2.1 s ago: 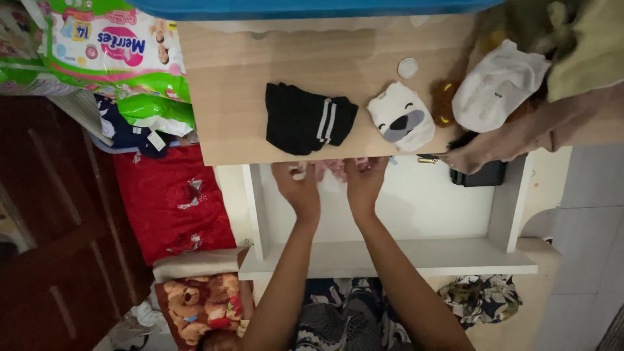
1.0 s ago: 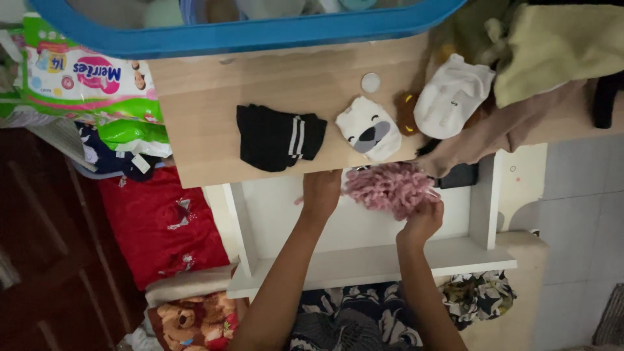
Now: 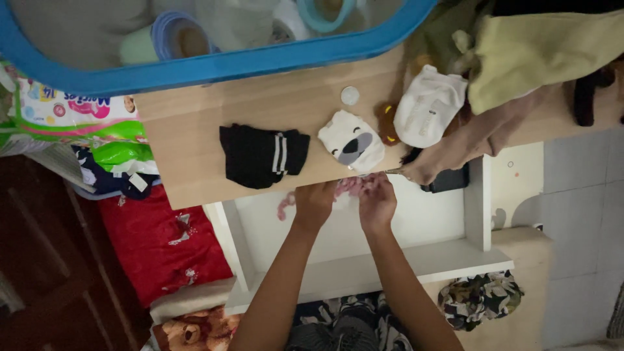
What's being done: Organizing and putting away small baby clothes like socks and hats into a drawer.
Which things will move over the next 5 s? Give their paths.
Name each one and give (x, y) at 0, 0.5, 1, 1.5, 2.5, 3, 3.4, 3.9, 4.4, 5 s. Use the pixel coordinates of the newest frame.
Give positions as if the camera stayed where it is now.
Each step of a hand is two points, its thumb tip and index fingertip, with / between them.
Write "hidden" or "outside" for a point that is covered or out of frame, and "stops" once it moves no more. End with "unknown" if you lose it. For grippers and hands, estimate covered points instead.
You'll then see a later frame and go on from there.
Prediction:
pink curly yarn piece: (349, 187) (347, 186) (303, 187) stops
light green knotted baby hat: (541, 57) (541, 57) (541, 57) (504, 63) (474, 234) (258, 187) (263, 222) (263, 226) outside (593, 249)
left hand: (333, 183)/(336, 170) (341, 196)/(337, 174) (348, 205)/(343, 182) (456, 226)/(465, 218) (491, 312)/(557, 179) (111, 194)/(156, 120) (202, 196)/(206, 156) (214, 154)/(225, 137) outside/(393, 261) (433, 178)/(445, 142)
right hand: (384, 179)/(377, 171) (360, 172)/(366, 162) (430, 212)/(441, 199) outside (597, 264)/(552, 271) (332, 196)/(331, 157) (298, 219)/(297, 165) (285, 250)/(309, 181) (450, 321)/(476, 228) (544, 196)/(580, 141)

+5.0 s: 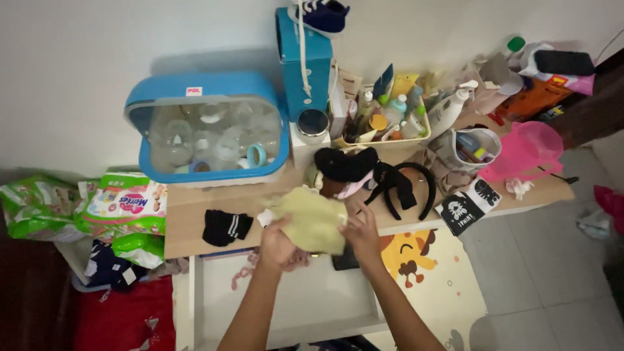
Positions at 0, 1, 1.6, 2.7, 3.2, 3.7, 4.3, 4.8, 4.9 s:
pink knotted baby hat: (355, 185) (367, 171) (344, 193) (343, 258) (305, 239) (294, 214) (285, 204) stops
cream knotted baby hat: hidden hidden hidden hidden hidden (352, 178) (357, 168) (338, 161) (342, 161)
black fabric bundle: (332, 163) (332, 163) (332, 163) (332, 163) (332, 163) (332, 163) (332, 163) (366, 172) (365, 173)
left hand: (287, 217)/(297, 205) (343, 172)/(341, 164) (329, 184)/(329, 182) (300, 252)/(304, 242) (267, 225)/(303, 215) (268, 216)/(270, 209) (321, 186)/(322, 179) (324, 179)/(316, 171) (327, 177)/(319, 173)
right hand: (340, 228)/(352, 205) (385, 145)/(383, 140) (367, 188)/(353, 187) (364, 241)/(355, 232) (343, 231)/(346, 226) (321, 208)/(320, 198) (360, 164)/(365, 158) (379, 176)/(381, 163) (370, 179)/(377, 162)

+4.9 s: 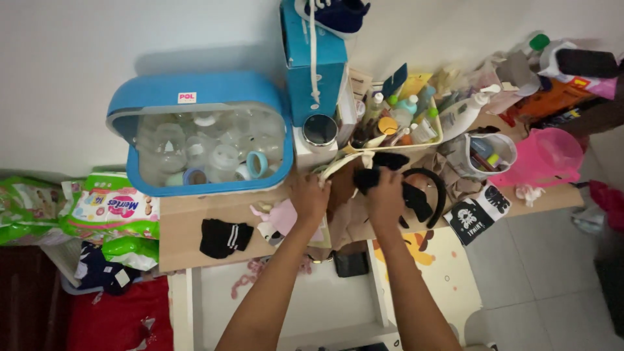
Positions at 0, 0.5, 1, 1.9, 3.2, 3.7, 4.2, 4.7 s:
pink knotted baby hat: (282, 216) (282, 216) (282, 216) (282, 216) (282, 216) (270, 231) (349, 271) (375, 265)
cream knotted baby hat: (341, 164) (337, 167) (312, 197) (286, 235) (286, 213) (274, 250) (338, 292) (360, 302)
left hand: (326, 182)/(316, 177) (333, 162)/(328, 160) (269, 188)/(306, 179) (259, 243)/(262, 238) (243, 237)/(245, 236) (259, 257)/(264, 241) (336, 280)/(326, 262) (343, 275)/(350, 251)
right hand: (373, 185)/(380, 167) (340, 192)/(347, 164) (362, 180)/(326, 185) (304, 233)/(306, 227) (306, 212)/(327, 205) (280, 229)/(285, 217) (375, 271)/(372, 265) (408, 288)/(403, 267)

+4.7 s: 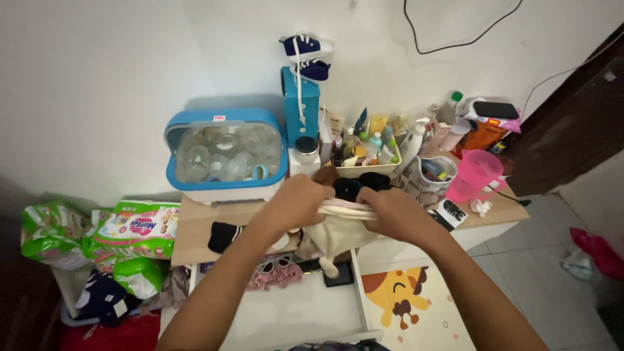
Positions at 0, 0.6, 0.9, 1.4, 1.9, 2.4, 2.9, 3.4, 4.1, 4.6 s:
pink knotted baby hat: (343, 205) (261, 209) (232, 210) (196, 212) (176, 224) hidden hidden hidden hidden hidden
cream knotted baby hat: (334, 234) (286, 230) (226, 254) (189, 222) (187, 222) (194, 223) stops
long brown sock: (326, 175) (326, 175) (326, 175) (326, 175) (326, 175) (322, 177) (322, 197) (333, 194) (329, 220) (330, 215)
left hand: (322, 214)/(326, 198) (272, 229)/(285, 219) (218, 246)/(231, 245) (179, 231)/(175, 240) (191, 247)/(189, 227) (223, 243)/(219, 229) (303, 212)/(293, 186) (312, 194)/(315, 187) (323, 204)/(328, 205) (320, 202)/(326, 200)
right hand: (367, 219)/(361, 202) (311, 211)/(316, 188) (259, 238)/(259, 235) (202, 228)/(218, 217) (203, 251)/(204, 231) (298, 201)/(311, 192) (339, 192)/(347, 188) (357, 192)/(361, 188) (333, 210)/(336, 205) (354, 203)/(349, 202)

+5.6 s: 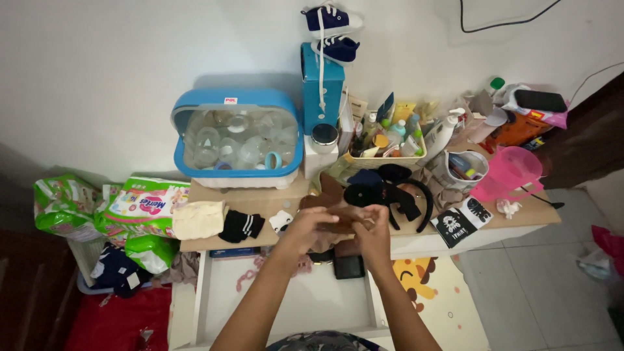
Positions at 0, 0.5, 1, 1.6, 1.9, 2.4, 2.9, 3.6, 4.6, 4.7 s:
long brown sock: (341, 224) (338, 226) (332, 225) (341, 229) (346, 228) (348, 232) (349, 253) (330, 211) (208, 230) (198, 230)
left hand: (338, 220)/(342, 218) (326, 219)/(334, 217) (335, 228)/(337, 219) (326, 219)/(324, 210) (337, 221)/(331, 211) (333, 238)/(337, 237) (312, 240)/(340, 234) (266, 208)/(256, 200) (194, 198)/(188, 177) (179, 194)/(178, 163)
right hand: (354, 224)/(363, 210) (354, 224)/(355, 209) (346, 220)/(333, 214) (342, 234)/(332, 221) (353, 234)/(348, 216) (370, 222)/(358, 220) (358, 217)/(347, 222) (405, 211)/(406, 211) (263, 239)/(271, 213) (262, 237)/(269, 214)

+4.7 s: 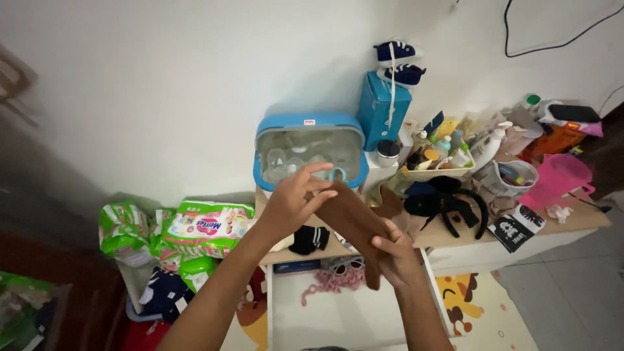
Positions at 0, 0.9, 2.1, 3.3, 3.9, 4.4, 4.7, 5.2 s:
long brown sock: (355, 222) (375, 252) (386, 266) (346, 239) (339, 240) stops
long brown sock: (389, 203) (389, 203) (389, 203) (388, 205) (429, 234) (413, 268) (407, 271) (371, 268)
left hand: (331, 193)/(329, 168) (343, 239)/(337, 205) (358, 287)/(348, 277) (341, 253)/(336, 234) (408, 252)/(403, 242) (412, 257)/(404, 249) (395, 262)/(394, 264) (354, 247)/(369, 250)
right hand: (375, 239)/(371, 220) (395, 257)/(405, 260) (428, 247)/(425, 247) (397, 218)/(392, 208) (452, 215)/(455, 204) (422, 267)/(422, 260) (415, 268)/(413, 266) (398, 258)/(387, 255)

